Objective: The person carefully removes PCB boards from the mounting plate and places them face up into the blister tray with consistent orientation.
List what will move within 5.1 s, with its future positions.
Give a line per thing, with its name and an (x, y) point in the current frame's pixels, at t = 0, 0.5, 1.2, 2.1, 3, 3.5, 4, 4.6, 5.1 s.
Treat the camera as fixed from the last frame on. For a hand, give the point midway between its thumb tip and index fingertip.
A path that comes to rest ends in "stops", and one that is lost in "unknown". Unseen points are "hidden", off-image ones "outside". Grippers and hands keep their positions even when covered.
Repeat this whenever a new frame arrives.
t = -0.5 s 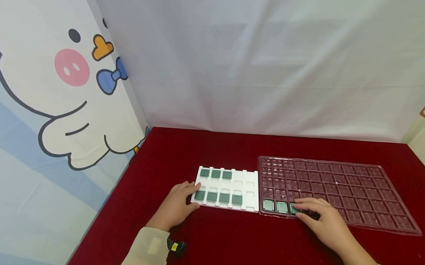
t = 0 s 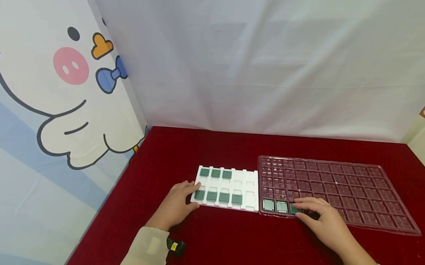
right hand: (286, 204) (286, 204) (276, 200) (260, 198) (244, 195) (236, 192) (232, 190) stops

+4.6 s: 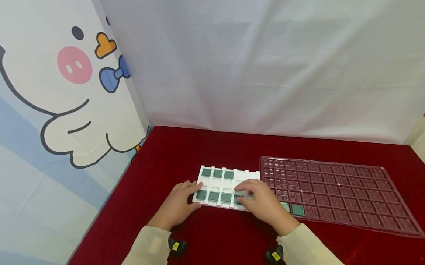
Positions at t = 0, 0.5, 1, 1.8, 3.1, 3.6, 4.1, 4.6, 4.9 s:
right hand: (232, 191) (232, 192) (231, 192) (232, 195) (232, 196) (234, 197) (235, 198) stops

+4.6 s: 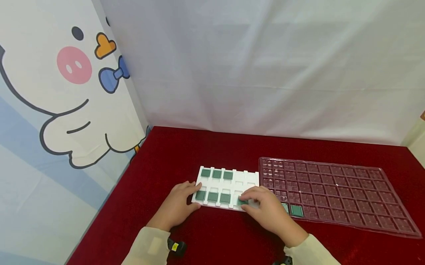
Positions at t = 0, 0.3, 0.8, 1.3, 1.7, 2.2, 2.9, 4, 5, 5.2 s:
small green square PCB: (243, 202) (243, 202) (247, 204) (250, 205) (252, 204) (258, 202) (268, 201) (284, 202) (300, 204) (301, 205)
right hand: (236, 199) (236, 200) (238, 202) (241, 202) (243, 201) (250, 201) (260, 200) (274, 201) (288, 202) (290, 203)

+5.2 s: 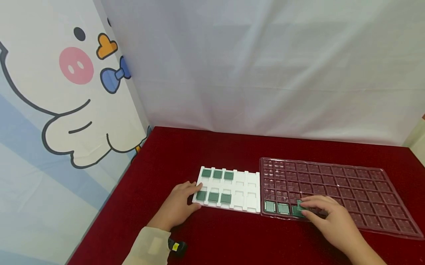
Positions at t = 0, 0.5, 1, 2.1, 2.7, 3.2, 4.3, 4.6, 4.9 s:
small green square PCB: (302, 205) (307, 208) (308, 209) (310, 210) (311, 211) stops
right hand: (291, 203) (296, 206) stops

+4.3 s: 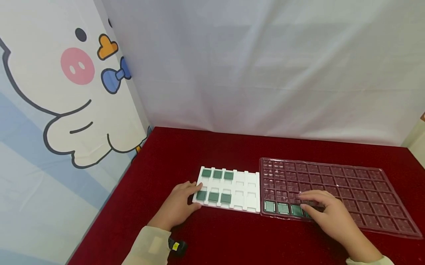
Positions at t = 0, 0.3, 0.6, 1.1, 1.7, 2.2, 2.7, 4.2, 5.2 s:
right hand: (290, 197) (284, 197) (279, 196) (271, 197) (261, 197) (252, 196) (241, 195) (224, 195) (221, 196)

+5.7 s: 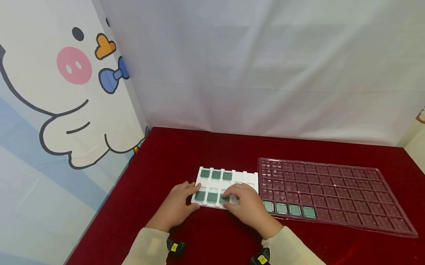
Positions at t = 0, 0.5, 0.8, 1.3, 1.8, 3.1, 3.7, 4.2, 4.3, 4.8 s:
small green square PCB: (224, 199) (225, 199) (225, 199) (228, 199) (238, 200) (257, 202) (262, 204) (267, 203) (267, 203) (271, 205)
right hand: (219, 198) (219, 198) (219, 197) (222, 197) (232, 198) (250, 200) (254, 201) (259, 201) (260, 201) (263, 203)

